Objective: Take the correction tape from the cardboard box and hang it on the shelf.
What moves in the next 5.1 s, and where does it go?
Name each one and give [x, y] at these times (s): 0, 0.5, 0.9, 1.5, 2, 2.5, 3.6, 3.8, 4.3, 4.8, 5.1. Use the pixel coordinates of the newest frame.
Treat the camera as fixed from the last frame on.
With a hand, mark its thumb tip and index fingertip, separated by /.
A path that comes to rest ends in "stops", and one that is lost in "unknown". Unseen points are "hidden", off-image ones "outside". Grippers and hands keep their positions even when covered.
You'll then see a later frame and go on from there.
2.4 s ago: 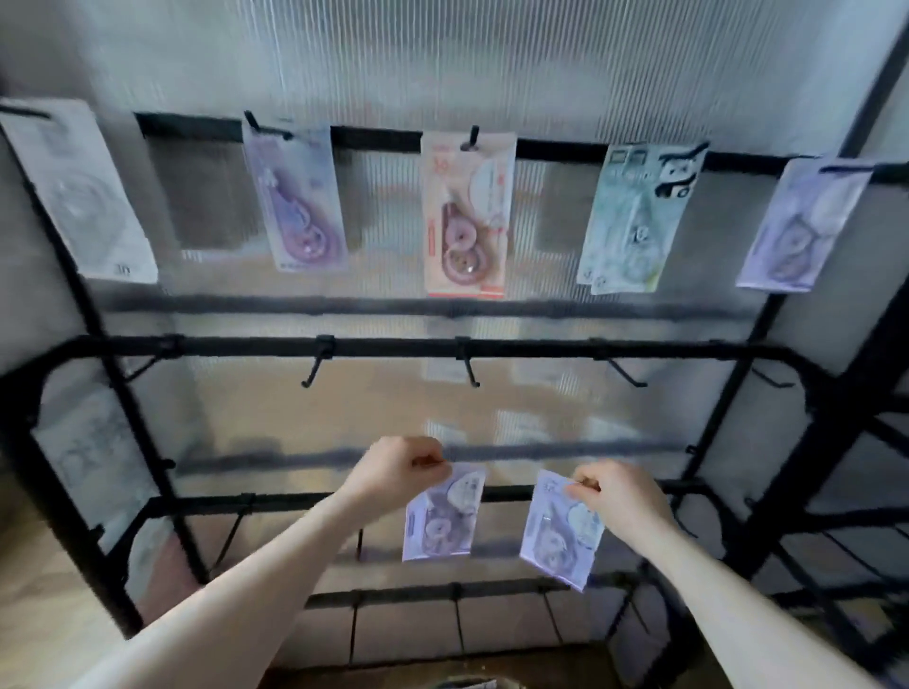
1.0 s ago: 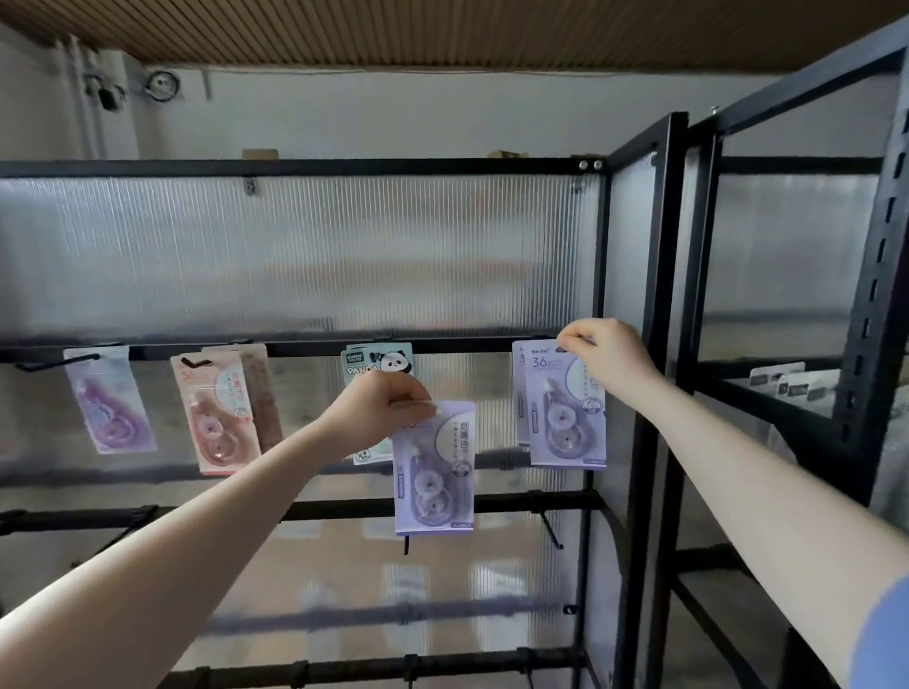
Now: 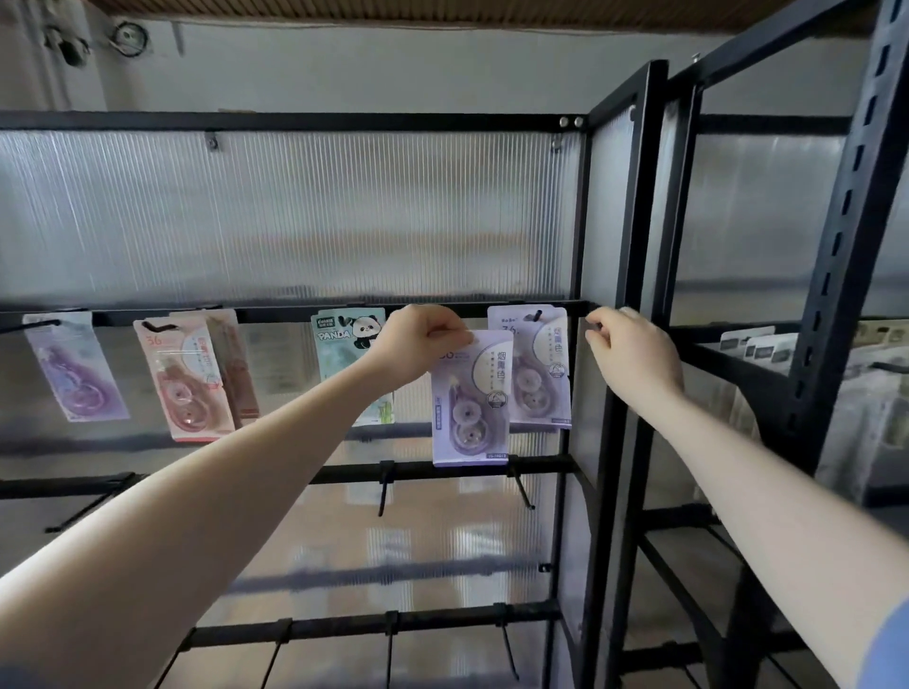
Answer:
purple correction tape pack: [472, 401] [547, 364] [538, 373] [525, 372] stops
left hand: [467, 334]/[463, 342] [545, 299]/[544, 303] [538, 301]/[540, 315] [524, 308]/[530, 311] [522, 318]/[528, 302] [514, 340]/[513, 296] [162, 565]/[170, 509] [94, 662]/[109, 610] outside outside outside
right hand: [596, 322]/[590, 314] [636, 358]/[628, 351] [633, 363]/[625, 359] [634, 364]/[624, 359] [632, 373]/[624, 367] [625, 387]/[617, 381] [374, 537]/[381, 514] [317, 619]/[328, 595] outside outside outside

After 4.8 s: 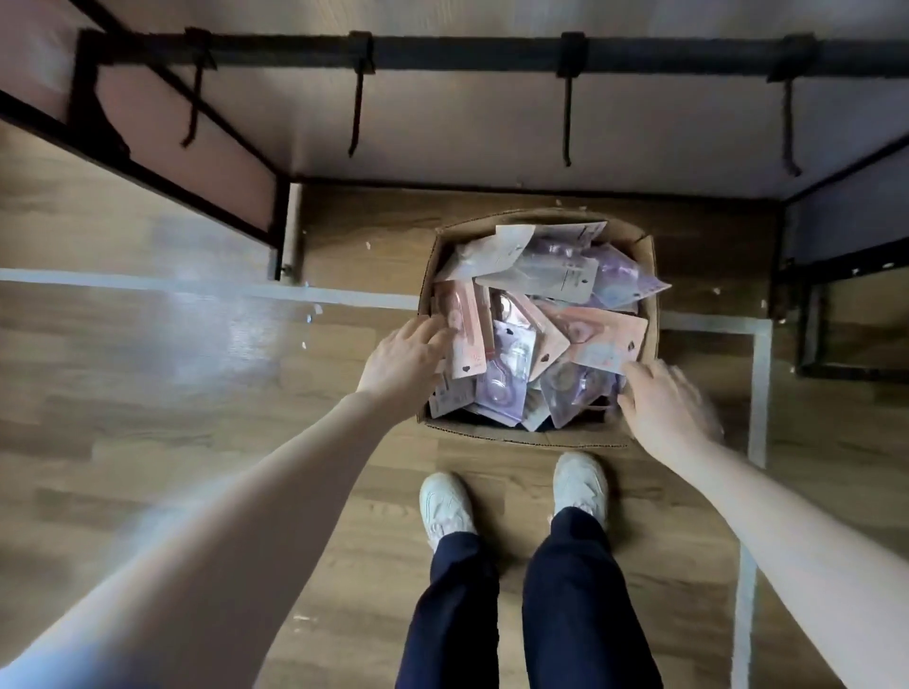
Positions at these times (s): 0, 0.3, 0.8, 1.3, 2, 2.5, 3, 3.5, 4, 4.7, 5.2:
pink correction tape pack: [462, 327] [462, 327] [462, 327] [465, 310] [474, 335] [463, 115] hidden hidden hidden hidden hidden
purple correction tape pack: [504, 369] [504, 369] [504, 369] [506, 369] [620, 328] outside hidden hidden hidden hidden hidden
left hand: [438, 365]/[453, 316] [444, 348]/[489, 315] [443, 364]/[464, 362] [433, 359]/[442, 362] [466, 283]/[471, 284] outside unknown
right hand: [622, 386]/[624, 362] [591, 367]/[591, 342] [554, 355]/[541, 330] [522, 340]/[526, 333] [647, 300]/[653, 320] outside unknown

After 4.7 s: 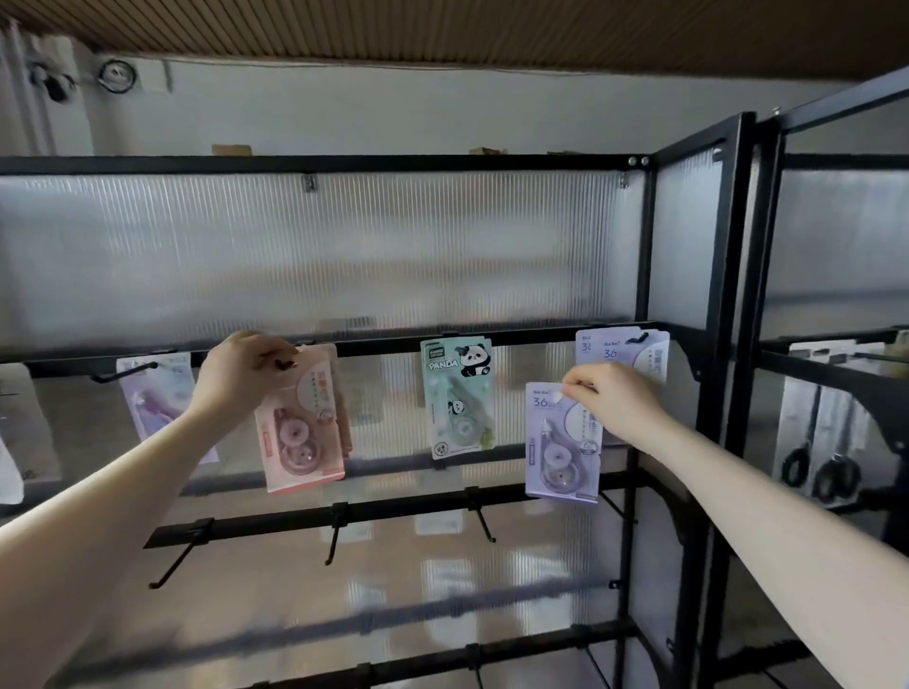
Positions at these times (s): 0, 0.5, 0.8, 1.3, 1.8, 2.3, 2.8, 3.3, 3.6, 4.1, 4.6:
purple correction tape pack: [562, 443] [641, 392] [644, 388] [620, 395] [625, 393] [617, 393] [617, 393] [617, 393] hidden hidden hidden
left hand: [278, 359]/[290, 351] [282, 319]/[291, 317] [310, 322]/[314, 320] [331, 336]/[334, 334] [344, 347]/[346, 344] [329, 403]/[324, 379] [300, 574]/[293, 532] outside outside outside outside
right hand: [564, 384]/[561, 394] [648, 327]/[643, 337] [649, 324]/[641, 334] [652, 328]/[636, 337] [670, 345]/[642, 315] [616, 379]/[607, 349] [497, 513]/[497, 482] [474, 686]/[472, 636] outside outside outside

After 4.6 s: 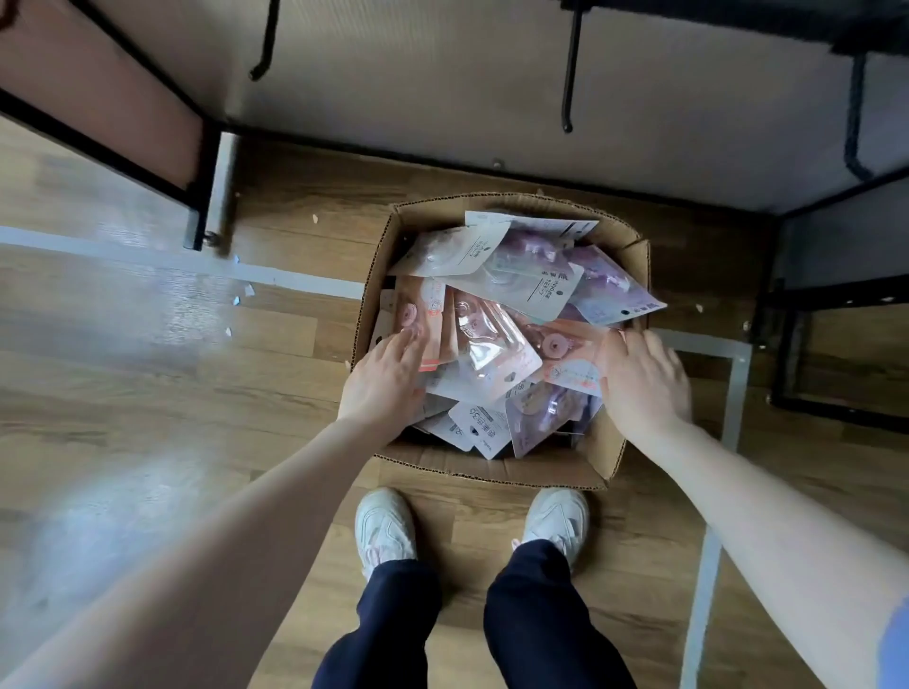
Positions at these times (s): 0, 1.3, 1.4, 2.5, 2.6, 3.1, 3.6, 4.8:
pink correction tape pack: [420, 321] [432, 350] [432, 350] [414, 373] [416, 360] [13, 187] hidden hidden
pink correction tape pack: [568, 355] [565, 376] [566, 376] [580, 386] [592, 383] [759, 346] hidden hidden
left hand: [423, 379]/[423, 323] [441, 360]/[431, 279] [441, 357]/[422, 271] [417, 343]/[403, 339] [413, 332]/[399, 323] outside unknown
right hand: [611, 374]/[612, 342] [583, 402]/[602, 391] [583, 402]/[602, 390] [613, 396]/[624, 377] [630, 386]/[636, 379] outside/[883, 255] unknown

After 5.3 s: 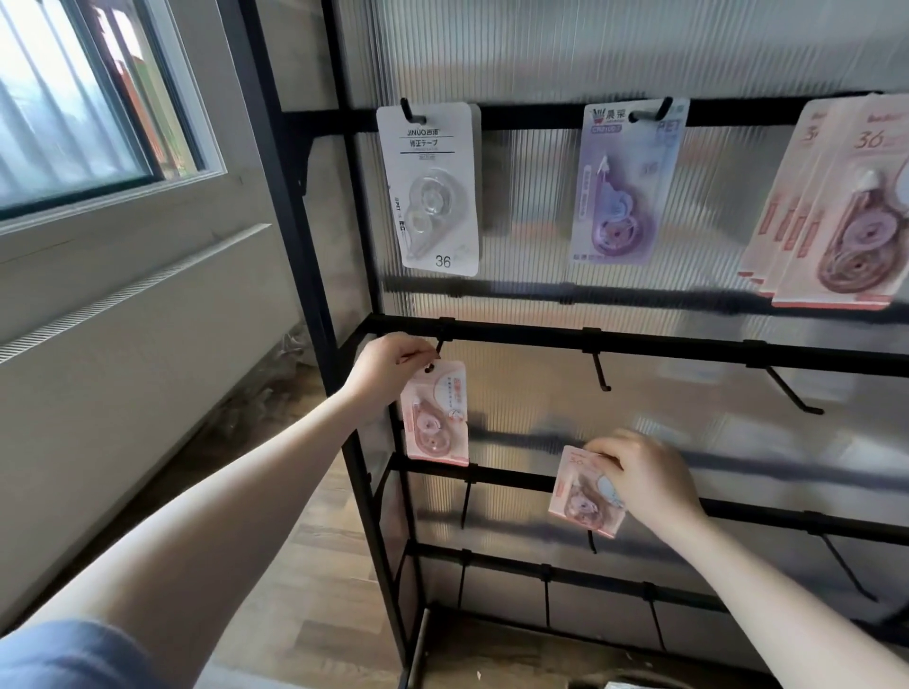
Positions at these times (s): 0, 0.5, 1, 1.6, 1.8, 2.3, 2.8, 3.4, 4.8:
pink correction tape pack: [435, 413] [438, 389] [443, 376] hidden hidden hidden hidden hidden hidden
pink correction tape pack: [589, 492] [578, 484] [528, 459] [434, 405] [430, 418] [436, 423] [431, 410] [442, 389] [442, 389]
left hand: [429, 352]/[435, 355] [440, 332]/[445, 331] [396, 392]/[394, 365] [355, 492]/[345, 455] [341, 499]/[327, 461] [343, 498]/[330, 462] [344, 514]/[327, 479] [386, 511]/[372, 474] outside/[615, 686]
right hand: [590, 455]/[585, 452] [575, 446]/[570, 447] [523, 418]/[518, 417] [423, 354]/[413, 357] [414, 349]/[403, 356] [417, 359]/[406, 362] [444, 362]/[416, 349] [493, 383]/[487, 349] outside

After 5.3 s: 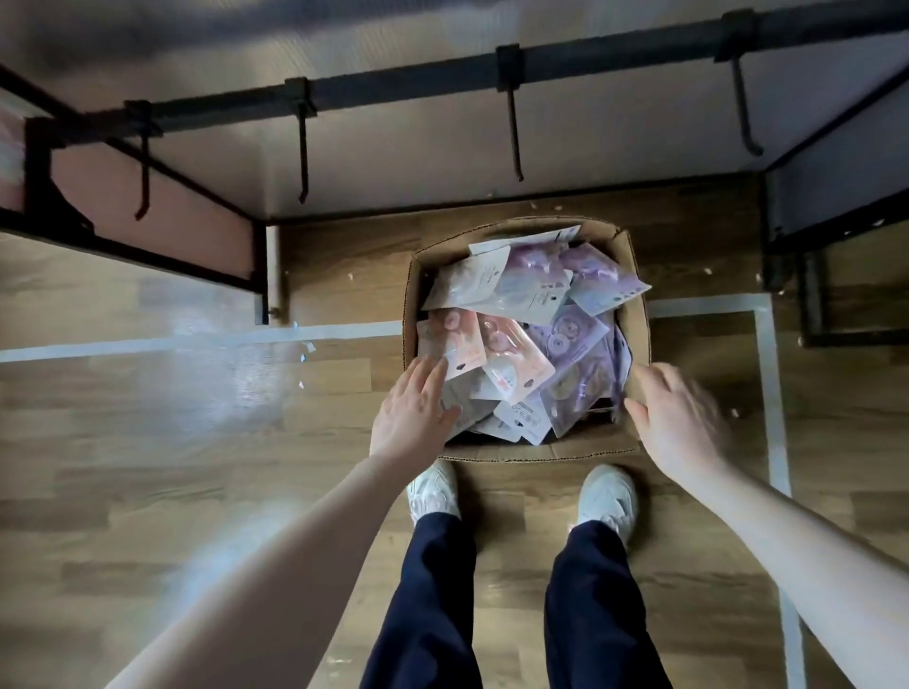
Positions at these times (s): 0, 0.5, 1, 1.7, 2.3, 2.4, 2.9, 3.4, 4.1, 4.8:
pink correction tape pack: [456, 341] [456, 341] [457, 340] [446, 344] [441, 344] [434, 341] [262, 239] hidden hidden hidden
pink correction tape pack: [513, 357] [513, 357] [511, 355] [540, 353] [576, 350] [591, 339] [758, 122] hidden hidden hidden
left hand: [456, 396]/[440, 347] [468, 389]/[442, 368] [455, 360]/[455, 379] [444, 375]/[431, 376] [397, 351]/[405, 361] [391, 328]/[397, 340] [100, 115]/[142, 180] unknown
right hand: [631, 403]/[638, 371] [584, 384]/[594, 362] [542, 374]/[558, 377] [576, 356]/[592, 346] [607, 345]/[608, 350] [625, 321]/[629, 325] [828, 23]/[781, 59] unknown

